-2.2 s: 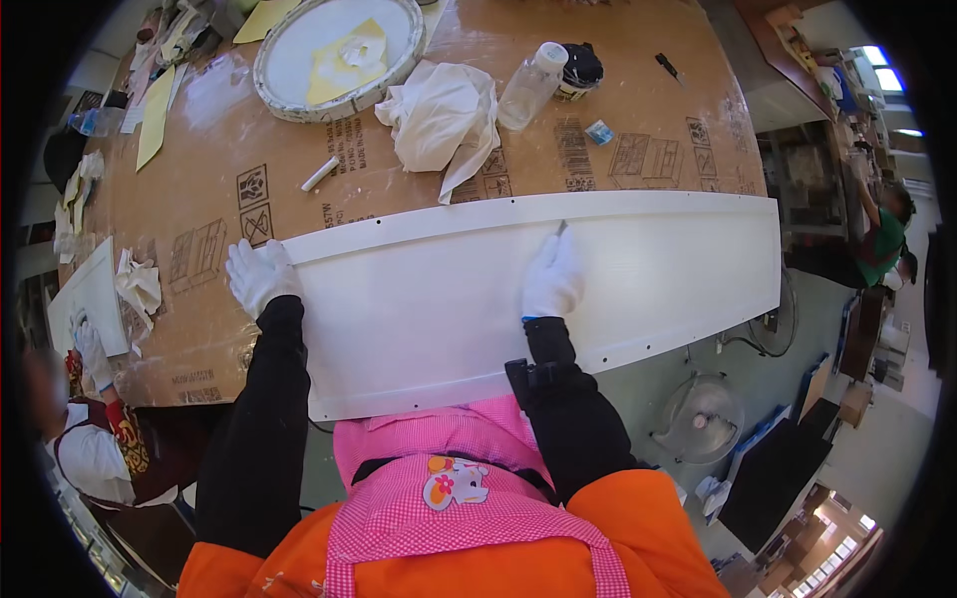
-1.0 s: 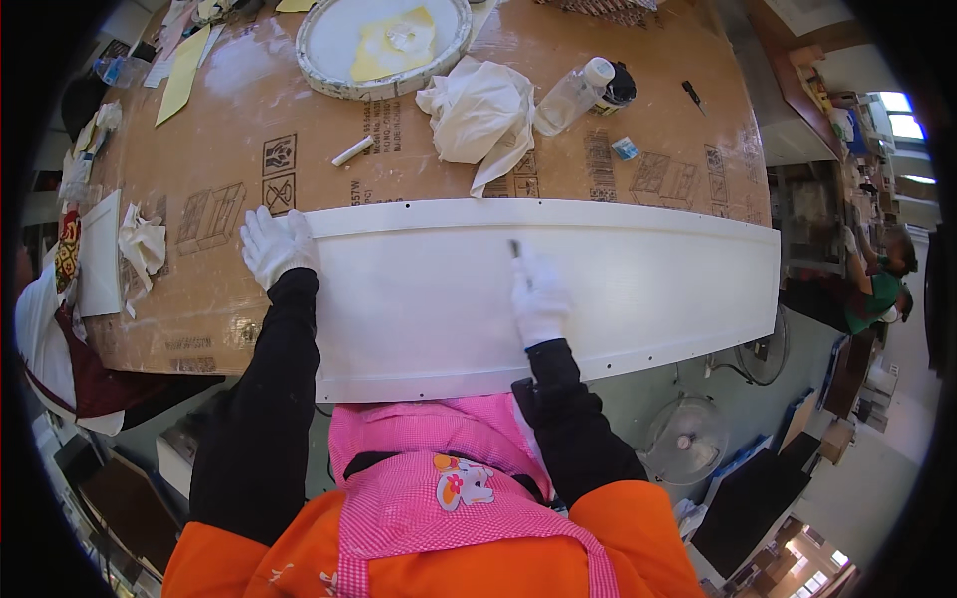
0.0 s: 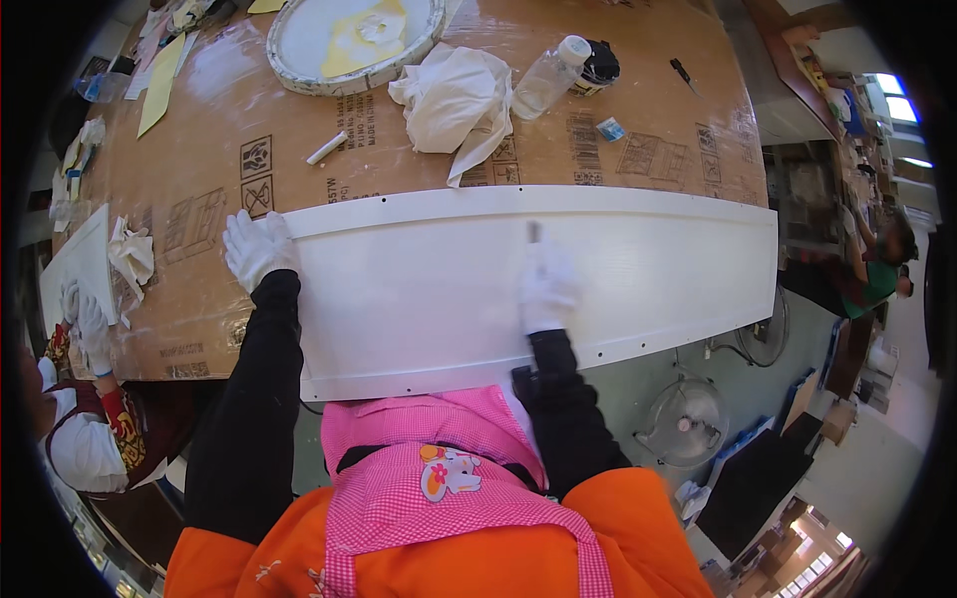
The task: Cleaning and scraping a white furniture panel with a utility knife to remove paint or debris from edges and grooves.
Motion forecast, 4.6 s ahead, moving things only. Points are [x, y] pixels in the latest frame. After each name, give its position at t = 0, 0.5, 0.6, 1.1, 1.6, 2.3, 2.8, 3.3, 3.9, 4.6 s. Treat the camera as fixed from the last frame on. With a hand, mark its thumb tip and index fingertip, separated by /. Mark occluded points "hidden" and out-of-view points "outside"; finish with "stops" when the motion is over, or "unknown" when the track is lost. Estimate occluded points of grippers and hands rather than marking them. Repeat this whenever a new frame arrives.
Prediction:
small utility knife blade: [534, 233] [642, 235] [620, 222] [556, 218] [515, 217] [476, 228] [484, 229] [328, 257] [394, 248] [391, 234]
left hand: [272, 215]/[238, 212] [254, 222]/[228, 221] [245, 230]/[218, 228] [260, 214]/[231, 211] [262, 213]/[233, 209] [271, 215]/[253, 218] [279, 216]/[243, 213] [284, 219]/[255, 197] [269, 228]/[246, 199] unknown
right hand: [533, 253]/[541, 235] [648, 227]/[638, 234] [621, 218]/[623, 218] [548, 226]/[562, 219] [508, 229]/[523, 221] [466, 251]/[486, 225] [471, 243]/[490, 227] [346, 267]/[357, 240] [388, 263]/[405, 241] [377, 247]/[396, 228]

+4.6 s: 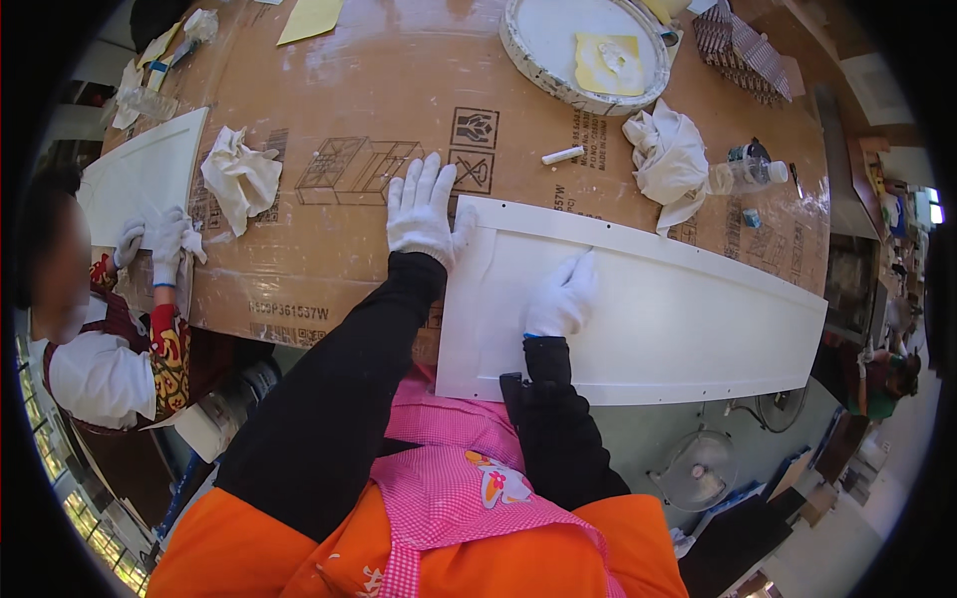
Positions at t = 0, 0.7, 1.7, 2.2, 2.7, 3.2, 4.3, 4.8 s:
small utility knife blade: [586, 254] [498, 245] [507, 253] [479, 321] [483, 330] [509, 281] [479, 327] [481, 342]
right hand: [572, 262]/[590, 250] [503, 265]/[518, 239] [522, 272]/[507, 255] [511, 324]/[487, 307] [515, 338]/[486, 324] [526, 303]/[510, 280] [506, 338]/[484, 321] [515, 350]/[488, 338]

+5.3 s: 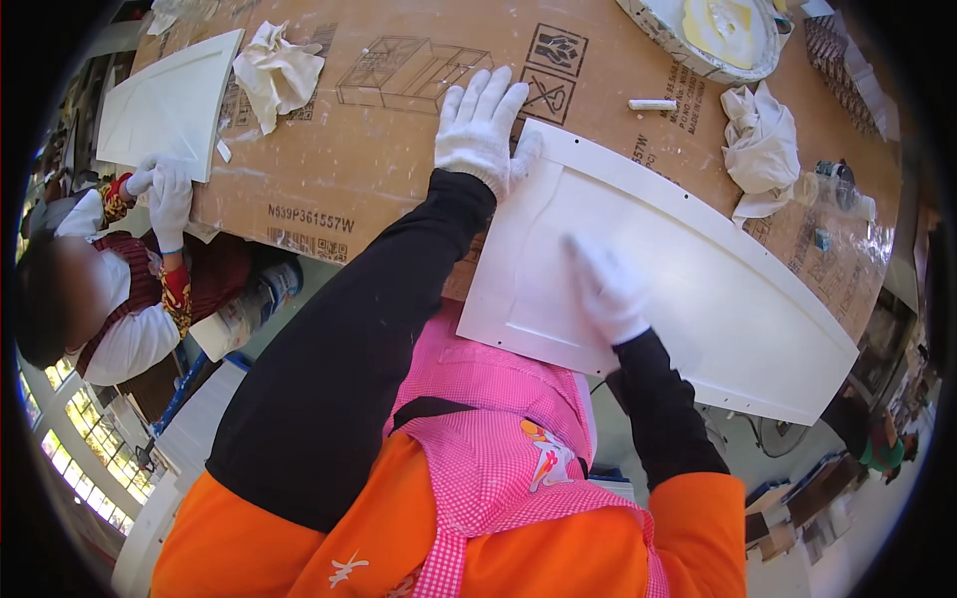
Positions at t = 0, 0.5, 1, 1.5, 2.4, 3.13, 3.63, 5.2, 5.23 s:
small utility knife blade: [568, 245] [564, 204] [558, 204] [555, 208] [540, 218] [546, 241] [537, 250] [580, 164] [578, 162]
right hand: [571, 271]/[558, 250] [588, 215]/[576, 195] [590, 214]/[574, 190] [568, 229]/[557, 206] [573, 217]/[563, 195] [557, 265]/[543, 242] [554, 273]/[543, 260] [573, 190]/[571, 159] [575, 187]/[574, 158]

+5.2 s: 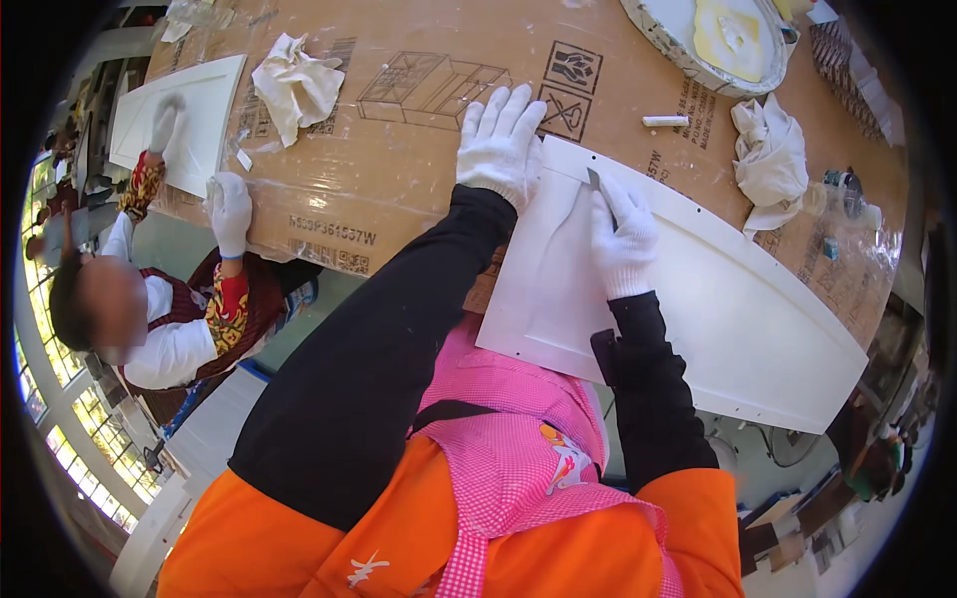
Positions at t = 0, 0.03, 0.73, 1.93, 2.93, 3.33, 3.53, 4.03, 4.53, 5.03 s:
small utility knife blade: [594, 179] [592, 177] [574, 197] [547, 199] [560, 187] [583, 179] [611, 184] [664, 182] [682, 189] [561, 143]
right hand: [587, 204]/[585, 175] [589, 202]/[588, 173] [589, 222]/[579, 190] [578, 219]/[561, 187] [563, 221]/[564, 176] [575, 211]/[582, 169] [598, 207]/[608, 169] [648, 200]/[656, 171] [674, 210]/[683, 187] [578, 178]/[561, 150]

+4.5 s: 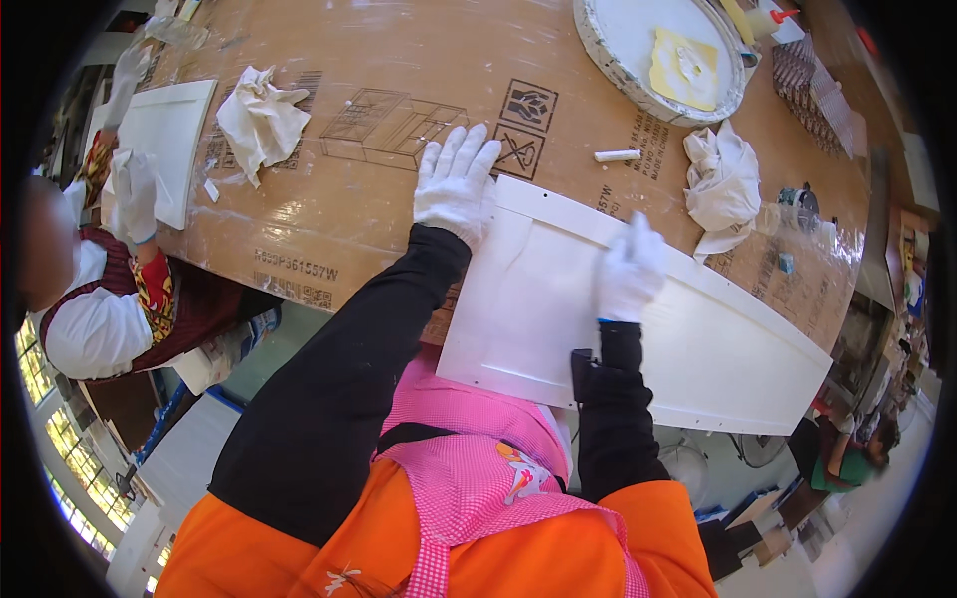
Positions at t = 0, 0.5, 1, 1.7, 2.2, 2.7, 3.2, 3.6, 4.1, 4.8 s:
small utility knife blade: [634, 218] [516, 179] [492, 237] [515, 212] [527, 203] [508, 187] [698, 269] [502, 214] [500, 223] [641, 385]
left hand: [489, 179]/[494, 142] [473, 177]/[483, 143] [468, 187]/[481, 152] [476, 192]/[482, 153] [482, 197]/[483, 154] [487, 206]/[482, 152] [489, 208]/[484, 152] [482, 194]/[485, 151] [486, 188]/[488, 148] [496, 182]/[495, 141]
right hand: [626, 239]/[634, 216] [532, 213]/[516, 186] [525, 255]/[500, 222] [511, 235]/[519, 204] [511, 219]/[526, 192] [505, 207]/[523, 184] [679, 264]/[691, 256] [530, 239]/[512, 209] [513, 274]/[493, 248] [536, 432]/[525, 426]

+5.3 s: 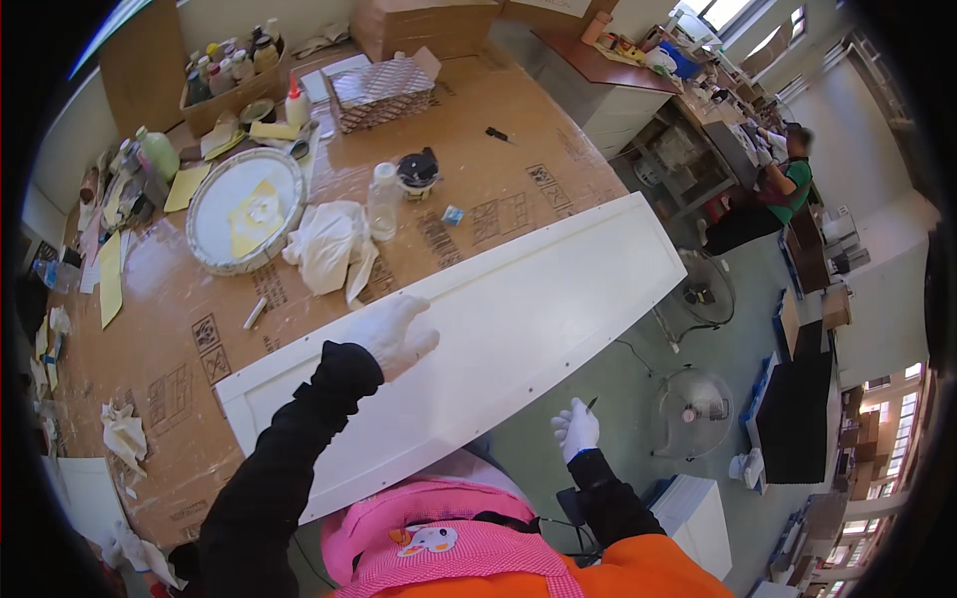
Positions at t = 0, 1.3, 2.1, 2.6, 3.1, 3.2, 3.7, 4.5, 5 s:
long white furniture panel: [478, 344] [509, 323] [555, 283] [561, 276] stops
small utility knife blade: [591, 404] [624, 391] [672, 250] [624, 202] [625, 210] [627, 216] [652, 265] [618, 189] [641, 245]
left hand: [429, 336]/[420, 309] [516, 400]/[516, 375] [606, 293]/[588, 271] [538, 242]/[508, 232] stops
right hand: [575, 403]/[569, 410] [615, 395]/[602, 406] [678, 256]/[673, 254] [636, 208]/[629, 199] [637, 212]/[629, 207] [640, 217]/[631, 212] [662, 264]/[656, 261] [628, 195]/[619, 188] [650, 245]/[645, 241]

